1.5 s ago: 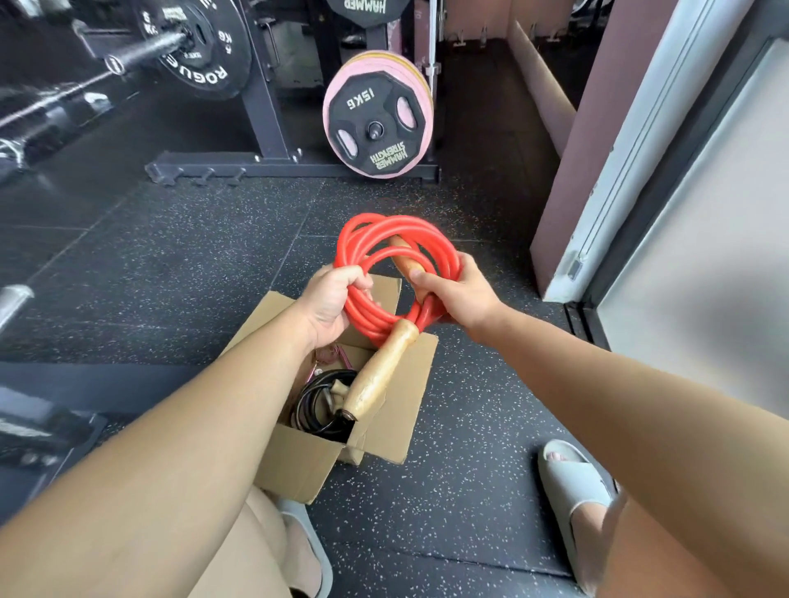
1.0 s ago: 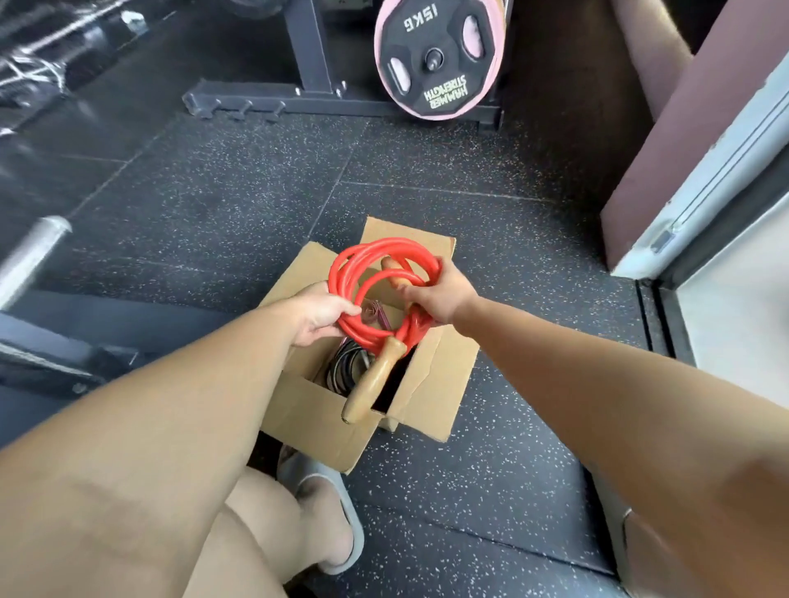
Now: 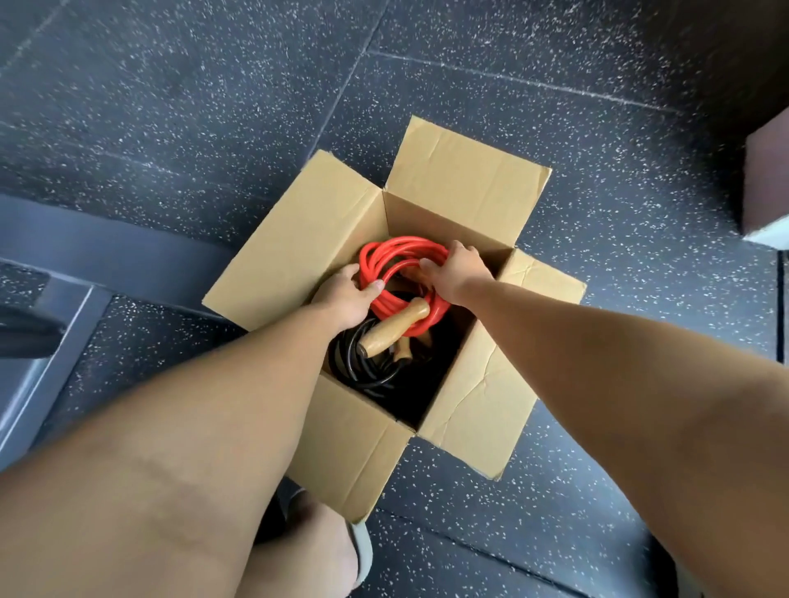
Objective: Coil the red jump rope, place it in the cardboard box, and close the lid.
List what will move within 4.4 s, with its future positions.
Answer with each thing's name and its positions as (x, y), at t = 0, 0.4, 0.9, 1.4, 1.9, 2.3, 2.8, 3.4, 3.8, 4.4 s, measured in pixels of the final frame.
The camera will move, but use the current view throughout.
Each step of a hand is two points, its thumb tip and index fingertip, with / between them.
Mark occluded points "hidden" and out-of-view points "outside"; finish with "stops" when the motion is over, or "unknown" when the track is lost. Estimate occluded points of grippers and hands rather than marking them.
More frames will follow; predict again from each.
red jump rope with wooden handles: (402, 286) (405, 300) (407, 322) (407, 322) (407, 322) (395, 319) (384, 304) (354, 355) stops
cardboard box: (397, 314) (397, 314) (397, 314) (397, 314) (397, 314) (400, 307) (402, 298) (403, 302) (407, 300) (425, 309)
left hand: (383, 283)/(363, 271) (372, 329)/(354, 306) (350, 451)/(333, 413) (341, 463)/(327, 429) (283, 464)/(229, 448) (288, 388)/(264, 352) (388, 373)/(362, 327) (359, 359)/(283, 340) (308, 333)/(287, 317) (365, 368)/(341, 353)
right hand: (421, 260)/(448, 251) (431, 317)/(450, 297) (436, 443)/(460, 395) (444, 455)/(466, 409) (424, 420)/(441, 377) (388, 366)/(370, 327) (435, 290)/(431, 287) (468, 268)/(472, 265) (462, 312)/(463, 283) (602, 269)/(581, 284)

